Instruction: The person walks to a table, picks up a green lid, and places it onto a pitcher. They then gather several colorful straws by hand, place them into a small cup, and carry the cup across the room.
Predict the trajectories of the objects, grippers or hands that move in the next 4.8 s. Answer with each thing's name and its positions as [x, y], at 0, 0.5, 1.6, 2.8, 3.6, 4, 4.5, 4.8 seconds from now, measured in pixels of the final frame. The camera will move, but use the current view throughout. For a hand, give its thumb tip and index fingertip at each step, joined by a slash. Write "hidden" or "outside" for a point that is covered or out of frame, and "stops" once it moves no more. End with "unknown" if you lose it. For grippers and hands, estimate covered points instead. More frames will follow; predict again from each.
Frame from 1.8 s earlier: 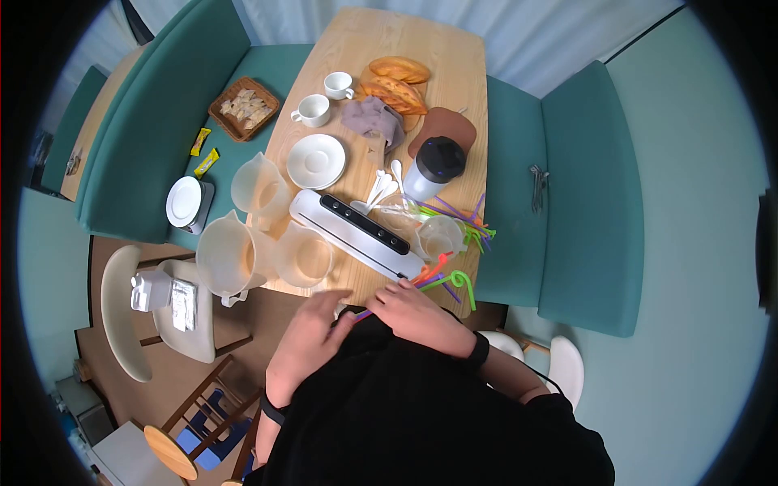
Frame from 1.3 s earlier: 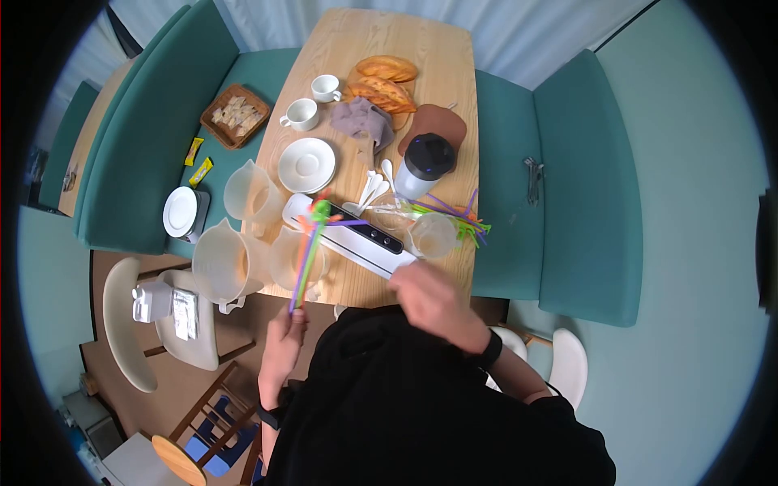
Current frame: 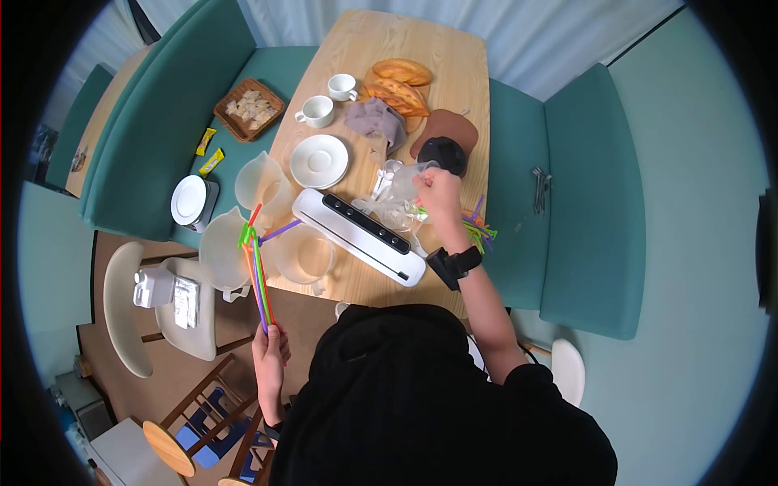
small bunch of colorful bendy straws: [258, 270] [275, 266] [353, 263] [468, 223] [444, 216] stops
large bunch of colorful bendy straws: [475, 227] [475, 227] [475, 227] [475, 227] [475, 227] [492, 208] [518, 217] [550, 225]
clear plastic wrapper: [401, 191] [377, 194] [379, 178] stops
left hand: [271, 321]/[283, 331] [285, 319]/[294, 325] [340, 312]/[352, 320] [355, 335]/[345, 305] [361, 334]/[355, 317] [359, 332]/[355, 317] [351, 329]/[347, 315] [333, 320]/[334, 306]
right hand: [413, 177]/[420, 189] [400, 201]/[405, 199] [344, 278]/[341, 271] [446, 231]/[450, 227] [475, 238]/[481, 214] [466, 236]/[470, 222] [501, 247]/[509, 243] [545, 263]/[553, 255]

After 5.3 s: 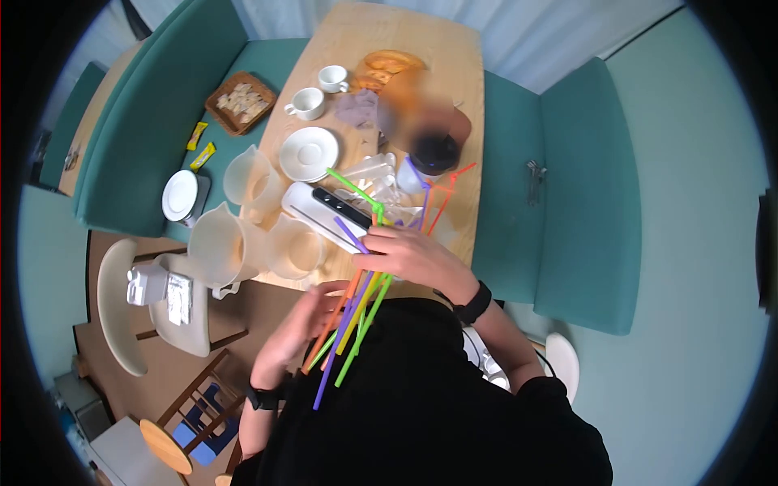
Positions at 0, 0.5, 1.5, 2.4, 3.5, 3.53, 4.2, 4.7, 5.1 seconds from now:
large bunch of colorful bendy straws: [361, 295] [309, 271] [271, 254] [320, 238] [356, 264] [355, 264] [308, 266] [294, 261] [304, 259]
left hand: [313, 282]/[349, 287] [329, 311]/[338, 301] [300, 292]/[304, 277] [326, 285]/[339, 275] [343, 306]/[363, 306] [343, 307]/[363, 308] [322, 296]/[343, 299] [313, 291]/[333, 293] [321, 290]/[348, 298]
right hand: [376, 269]/[369, 264] [331, 276]/[287, 279] [339, 278]/[334, 272] [397, 255]/[400, 236] [400, 217]/[384, 214] [399, 218]/[384, 215] [452, 212]/[448, 205] [448, 233]/[454, 221] [400, 255]/[403, 238]

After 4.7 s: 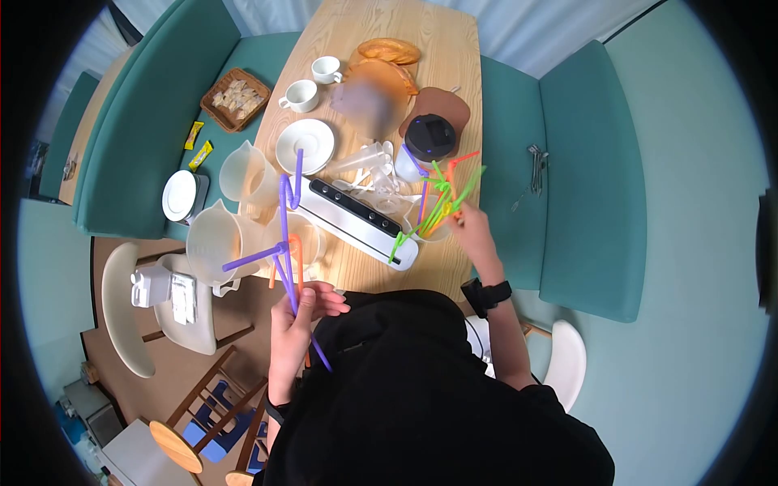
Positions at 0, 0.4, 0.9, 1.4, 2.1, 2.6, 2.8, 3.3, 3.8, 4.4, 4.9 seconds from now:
small translucent measuring cup: [429, 219] [429, 219] [429, 219] [429, 219] [429, 219] [429, 219] [429, 219] [429, 219] [422, 227] [441, 239] [419, 327]
small bunch of colorful bendy straws: [432, 194] [432, 194] [432, 194] [432, 194] [432, 194] [432, 194] [432, 194] [432, 194] [414, 205] [445, 215] [424, 296]
large bunch of colorful bendy straws: [288, 255] [299, 254] [291, 254] [317, 256] [445, 240] [466, 226] [454, 214] [435, 221] [416, 215] [446, 223] [423, 306]
left hand: [309, 285]/[330, 286] [316, 283]/[345, 291] [302, 273]/[330, 276] [301, 279]/[325, 301] [346, 260]/[357, 268] [439, 217]/[438, 217] [435, 198]/[431, 197] [422, 246]/[418, 221] [425, 244]/[412, 217] [387, 287]/[382, 275] outside
right hand: [447, 220]/[454, 207] [397, 245]/[400, 227] [434, 193]/[425, 199] [452, 216]/[458, 214] [469, 224]/[462, 225] [488, 217]/[485, 214] [476, 210]/[475, 208] [452, 252]/[461, 232] [438, 240]/[444, 192] [459, 238]/[456, 235] [436, 320]/[438, 318]

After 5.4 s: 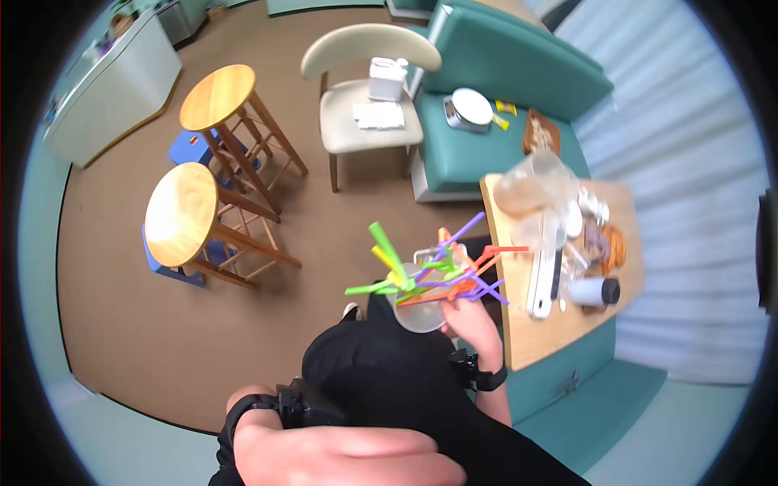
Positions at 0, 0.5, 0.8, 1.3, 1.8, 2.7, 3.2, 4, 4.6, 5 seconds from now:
small translucent measuring cup: [422, 304] [313, 196] [178, 202] [94, 351] [52, 304] [42, 252] [51, 192] [81, 100] [122, 43] [148, 16]
small bunch of colorful bendy straws: [435, 275] [320, 173] [175, 186] [88, 345] [51, 308] [40, 247] [55, 179] [83, 94] [126, 38] [153, 12]
large bunch of colorful bendy straws: [428, 286] [313, 186] [171, 197] [88, 347] [50, 303] [40, 247] [54, 182] [82, 95] [125, 38] [151, 11]
left hand: outside [214, 274]/[219, 268] [163, 262]/[164, 257] [81, 366]/[87, 360] [44, 305]/[45, 304] [38, 259]/[39, 253] [44, 191]/[49, 184] [74, 102]/[77, 98] unknown
right hand: [443, 298]/[441, 302] [326, 179]/[330, 184] [170, 175]/[182, 175] [79, 332]/[82, 328] [49, 287]/[49, 288] [38, 245]/[39, 240] [48, 190]/[54, 183] [79, 98]/[82, 102] unknown

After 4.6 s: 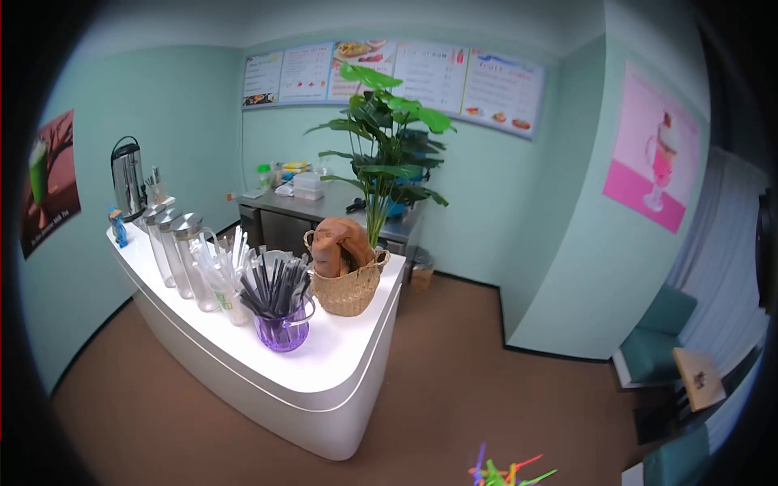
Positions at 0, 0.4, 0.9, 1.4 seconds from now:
small translucent measuring cup: [378, 482] [448, 368] [485, 284] hidden
small bunch of colorful bendy straws: [381, 449] [451, 344] [488, 271] hidden
large bunch of colorful bendy straws: [383, 457] [453, 349] [490, 273] hidden

